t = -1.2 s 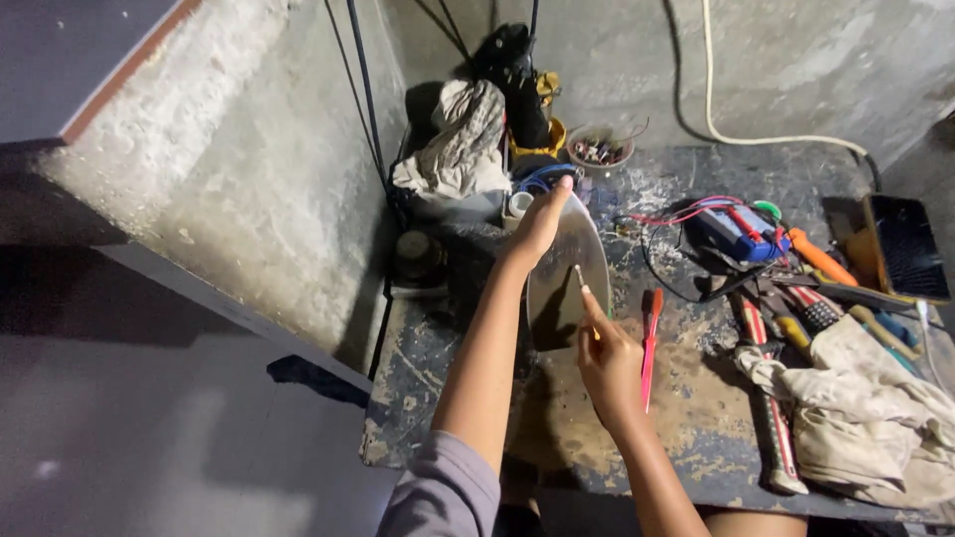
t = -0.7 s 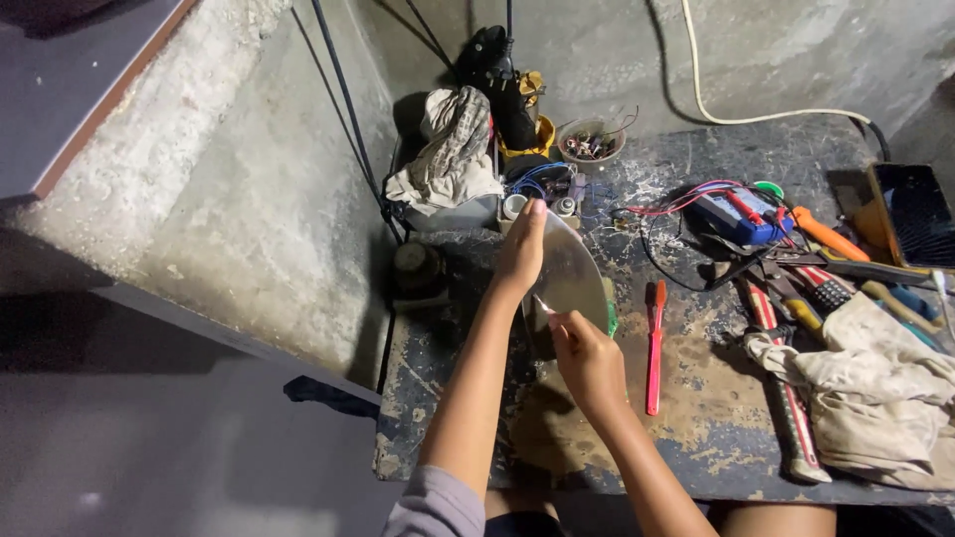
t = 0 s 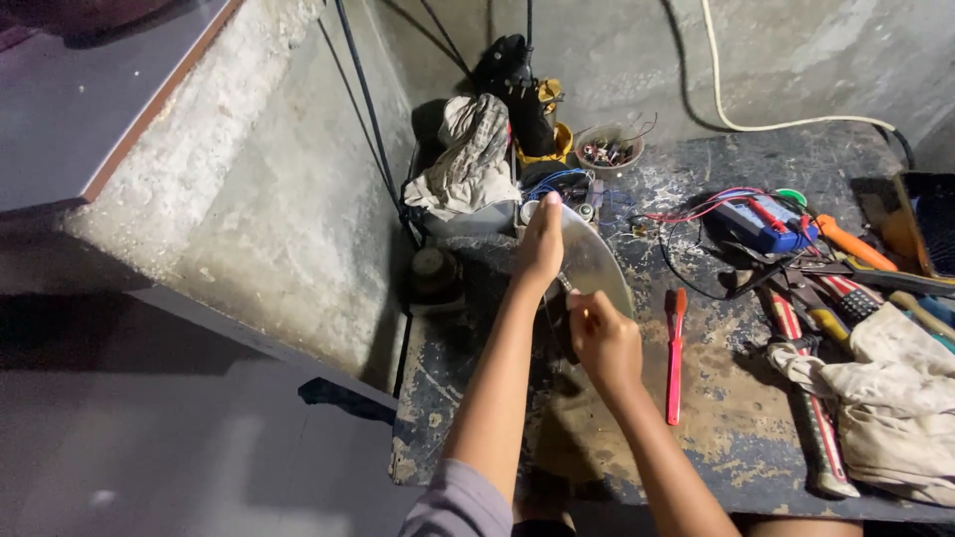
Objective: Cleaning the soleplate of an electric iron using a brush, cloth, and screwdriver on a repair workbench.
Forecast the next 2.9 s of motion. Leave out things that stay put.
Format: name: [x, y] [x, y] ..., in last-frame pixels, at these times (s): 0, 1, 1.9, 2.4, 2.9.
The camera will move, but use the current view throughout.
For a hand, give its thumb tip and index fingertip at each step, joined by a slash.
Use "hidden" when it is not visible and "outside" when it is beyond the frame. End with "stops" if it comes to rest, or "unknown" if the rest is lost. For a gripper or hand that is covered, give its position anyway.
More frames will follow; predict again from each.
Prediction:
small metal screwdriver: [569, 288] [584, 273] [602, 270] stops
right hand: [575, 312]/[576, 312] [600, 289]/[599, 292] [595, 292]/[595, 296] [595, 298]/[596, 297] [611, 294]/[609, 293]

